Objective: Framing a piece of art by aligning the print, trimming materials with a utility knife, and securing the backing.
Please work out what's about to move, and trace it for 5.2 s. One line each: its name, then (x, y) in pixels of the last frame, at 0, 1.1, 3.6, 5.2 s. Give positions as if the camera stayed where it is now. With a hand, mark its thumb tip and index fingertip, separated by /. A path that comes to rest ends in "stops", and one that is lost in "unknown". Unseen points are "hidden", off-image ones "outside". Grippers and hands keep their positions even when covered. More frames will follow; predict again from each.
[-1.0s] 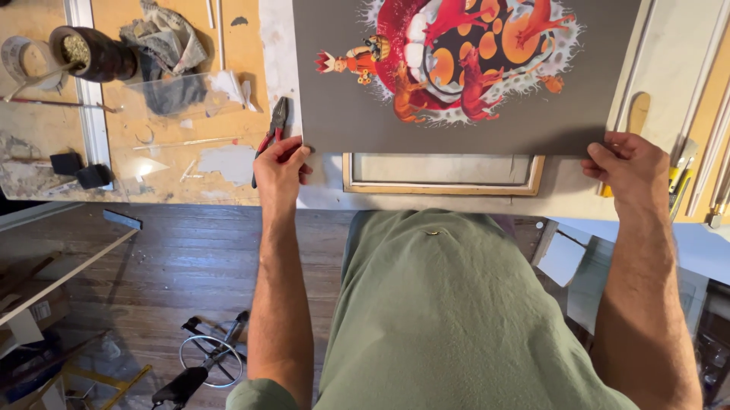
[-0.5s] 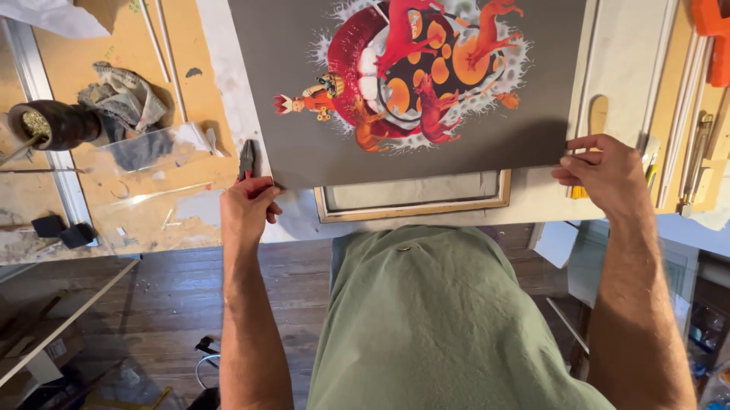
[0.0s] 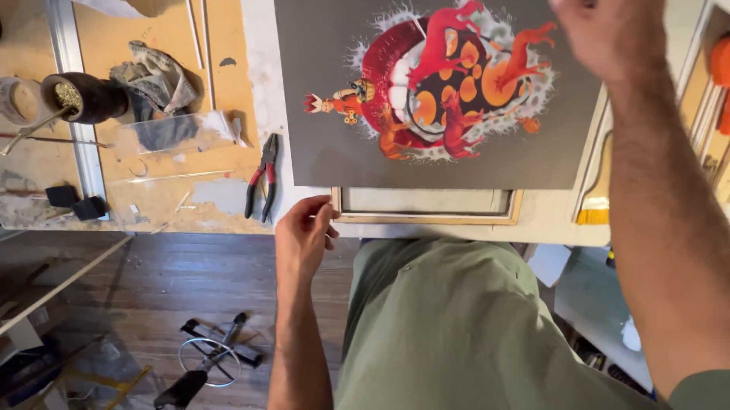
gray art print with brown backing board: (439, 80) (461, 196) (37, 252) outside
wooden paintbrush with yellow bristles: (600, 188) hidden (434, 268) (373, 222)
left hand: (326, 209)/(333, 201) (208, 227)/(207, 225) outside/(124, 390) outside/(56, 341)
right hand: outside (697, 225)/(720, 199) (448, 248)/(439, 247) (367, 220)/(361, 219)

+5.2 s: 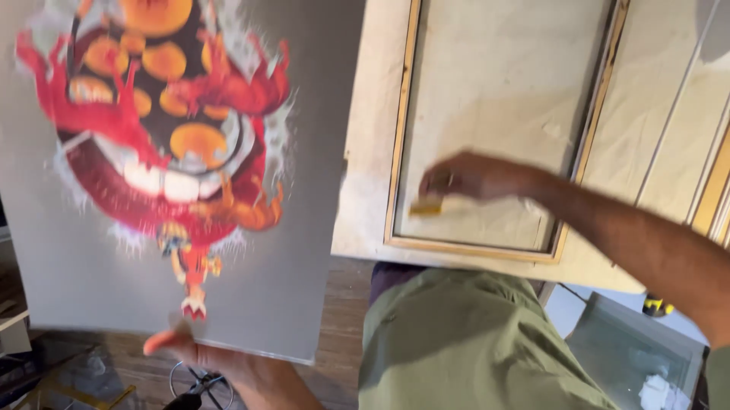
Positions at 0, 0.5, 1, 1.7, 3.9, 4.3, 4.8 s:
gray art print with brown backing board: (165, 125) (171, 114) (176, 102) (270, 81) (524, 95) (491, 99) (474, 94)
wooden paintbrush with yellow bristles: (433, 196) outside (521, 61) (629, 201) stops
right hand: (430, 192)/(422, 195) outside (531, 18)/(528, 24) (616, 135)/(624, 99) unknown

